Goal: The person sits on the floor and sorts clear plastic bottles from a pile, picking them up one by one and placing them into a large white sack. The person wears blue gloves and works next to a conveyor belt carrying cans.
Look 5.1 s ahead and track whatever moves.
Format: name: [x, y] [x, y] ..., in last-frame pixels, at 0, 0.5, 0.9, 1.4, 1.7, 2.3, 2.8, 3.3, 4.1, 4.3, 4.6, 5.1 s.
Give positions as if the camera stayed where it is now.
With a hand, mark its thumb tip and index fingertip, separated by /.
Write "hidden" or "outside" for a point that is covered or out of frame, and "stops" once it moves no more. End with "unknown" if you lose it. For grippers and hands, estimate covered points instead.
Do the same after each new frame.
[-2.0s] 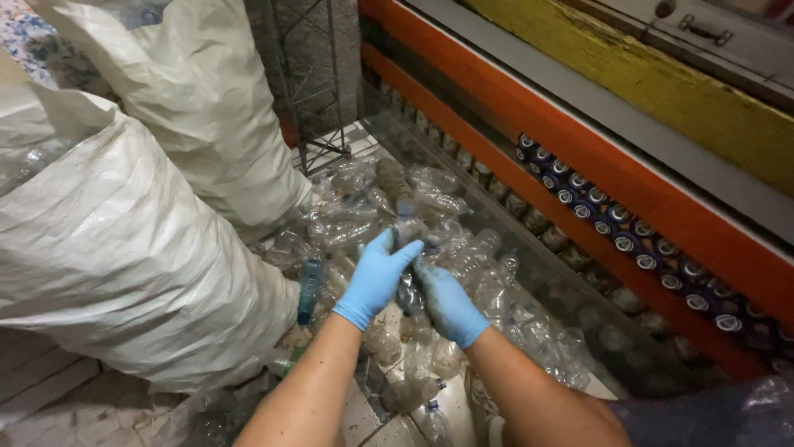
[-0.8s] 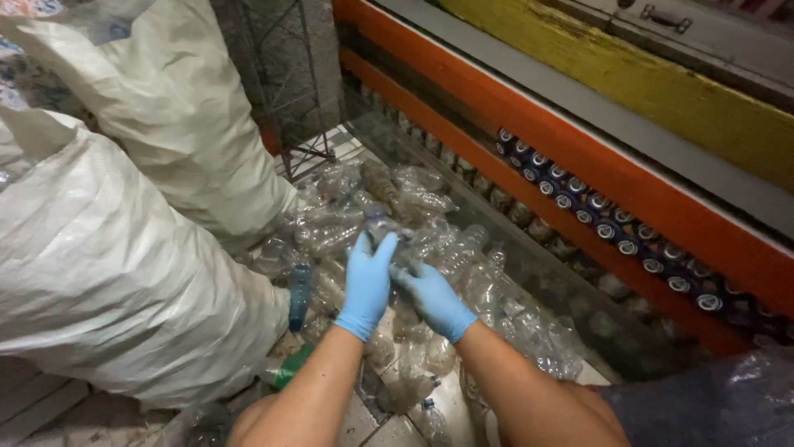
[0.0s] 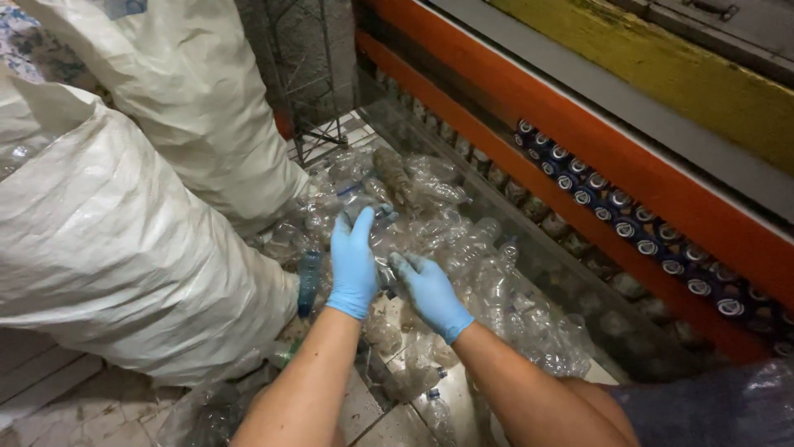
clear plastic bottle with blue neck ring: [377, 238] [403, 211] [405, 199] [387, 214] [401, 216] [386, 218] [393, 227] [407, 226] [381, 219] [384, 232] [384, 233] [392, 242]
left hand: [378, 208]/[374, 206] [424, 221]/[429, 226] [432, 225]/[430, 231] [403, 215]/[396, 216] [419, 226]/[414, 216] [416, 225]/[411, 219] [418, 231]/[407, 226] [428, 234]/[421, 228] [387, 209]/[393, 212] [369, 210]/[381, 218] [376, 187]/[377, 196] [388, 202]/[383, 199]
right hand: [392, 253]/[390, 260] [409, 236]/[406, 243] [414, 244]/[415, 251] [412, 249]/[407, 254] [408, 240]/[398, 240] [414, 241]/[407, 249] [413, 230]/[407, 256] [420, 227]/[409, 253] [395, 253]/[392, 259] [395, 256]/[394, 261] [392, 257]/[390, 270] [397, 256]/[395, 279]

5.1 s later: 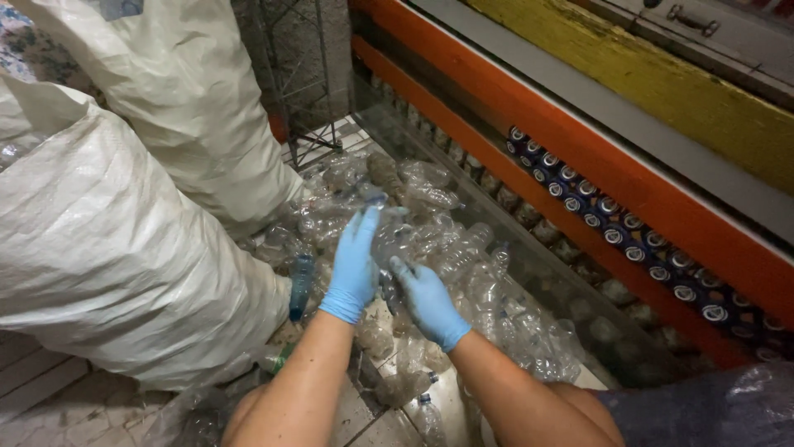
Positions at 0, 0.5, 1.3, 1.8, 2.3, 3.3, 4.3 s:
clear plastic bottle with blue neck ring: [386, 246] [406, 272] [417, 241] [418, 243] [437, 251] [417, 260] [405, 265]
left hand: [382, 206]/[377, 204] [432, 270]/[436, 258] [421, 278]/[402, 206] [427, 253]/[406, 217] [437, 274]/[425, 240] [406, 245]/[409, 244] [404, 241]/[406, 247]
right hand: [390, 260]/[388, 283] [392, 264]/[386, 264] [413, 249]/[405, 250] [422, 252]/[411, 260] [454, 232]/[429, 235] [422, 242]/[412, 247] [410, 251]/[404, 259]

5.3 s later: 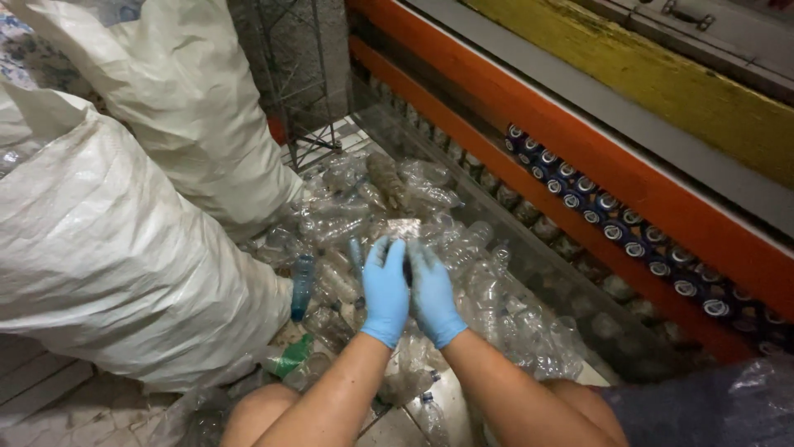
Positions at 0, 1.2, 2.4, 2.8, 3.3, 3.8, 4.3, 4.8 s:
clear plastic bottle with blue neck ring: [404, 242] [409, 250] [260, 294] [220, 395] [231, 393] hidden hidden hidden
left hand: [404, 242]/[402, 236] [406, 254]/[408, 258] [241, 269]/[260, 267] [225, 390]/[224, 380] [239, 414]/[241, 397] [285, 323]/[276, 325] [381, 299]/[368, 296] [410, 398]/[399, 374]
right hand: [409, 241]/[404, 241] [410, 252]/[404, 255] [427, 234]/[416, 233] [419, 243]/[404, 247] [393, 254]/[380, 254] [446, 221]/[437, 220] [444, 249]/[447, 248] [428, 260]/[453, 259]

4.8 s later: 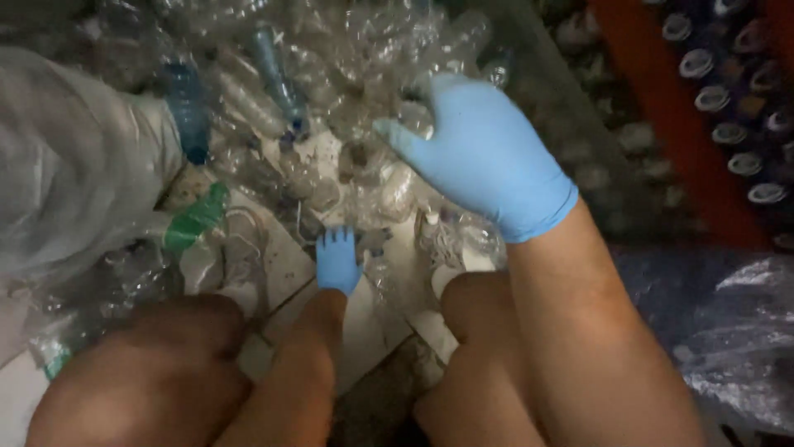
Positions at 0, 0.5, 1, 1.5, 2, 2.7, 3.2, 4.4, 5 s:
dirty clear plastic bottle with blue neck ring: [355, 243] [314, 133] [305, 95] [273, 114] [282, 121] [256, 128] [240, 83] [220, 96] outside
left hand: [362, 252]/[349, 226] [348, 156]/[318, 139] [301, 110]/[294, 44] [241, 19]/[243, 36] [274, 86]/[276, 90] [222, 66]/[230, 69] outside outside/[162, 17] [295, 37]/[277, 15]
right hand: [383, 128]/[430, 121] [374, 162]/[395, 144] [306, 168]/[339, 98] [266, 205]/[295, 146] [295, 181]/[320, 150] [250, 179]/[269, 172] [257, 151]/[278, 138] [237, 159]/[248, 152] [286, 80]/[289, 95]

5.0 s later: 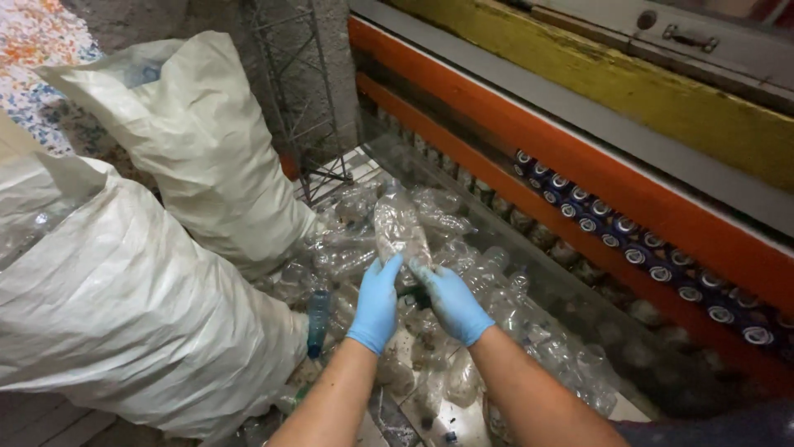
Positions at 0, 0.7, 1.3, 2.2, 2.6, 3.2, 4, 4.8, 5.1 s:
dirty clear plastic bottle with blue neck ring: [399, 232] [413, 233] [417, 219] [408, 231] [405, 228] [411, 247] [372, 265] [379, 208] [391, 209]
left hand: [410, 248]/[399, 247] [408, 255]/[412, 257] [406, 255]/[414, 259] [411, 261]/[418, 265] [401, 257]/[405, 275] [423, 268]/[419, 278] [390, 276]/[399, 289] [384, 240]/[380, 244] [396, 250]/[391, 248]
right hand: [404, 265]/[401, 275] [415, 263]/[408, 264] [423, 248]/[425, 257] [408, 258]/[411, 261] [406, 268]/[413, 291] [413, 283]/[417, 285] [395, 263]/[398, 290] [398, 243]/[388, 275] [400, 247]/[410, 277]

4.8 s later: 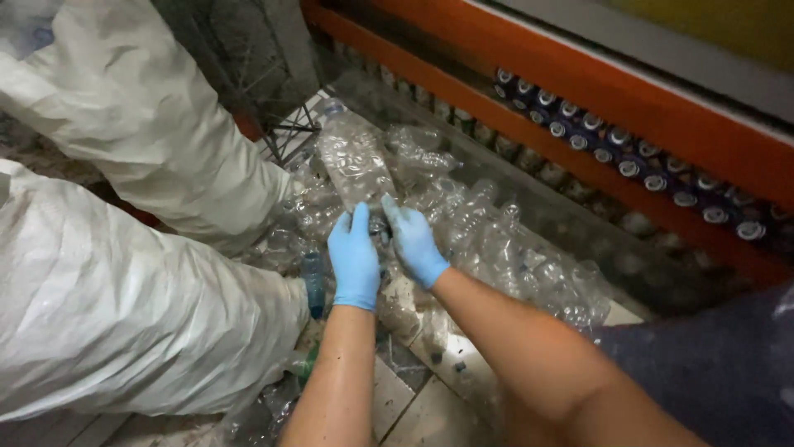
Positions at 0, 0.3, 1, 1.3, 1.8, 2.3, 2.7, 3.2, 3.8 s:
dirty clear plastic bottle with blue neck ring: [355, 164] [369, 162] [382, 183] [372, 191] [369, 198] [388, 203] [377, 211] [401, 225] [387, 241]
left hand: [367, 199]/[363, 202] [382, 207]/[376, 206] [403, 196]/[395, 186] [382, 199]/[379, 197] [370, 187]/[368, 183] [390, 189]/[381, 183] [375, 191]/[373, 191] [414, 202]/[400, 184] [362, 185]/[376, 187]
right hand: [382, 199]/[377, 234] [385, 203]/[401, 233] [412, 215]/[414, 235] [402, 218]/[403, 226] [405, 226]/[407, 230] [414, 222]/[413, 227] [394, 232]/[403, 242] [394, 220]/[407, 250] [382, 238]/[389, 237]

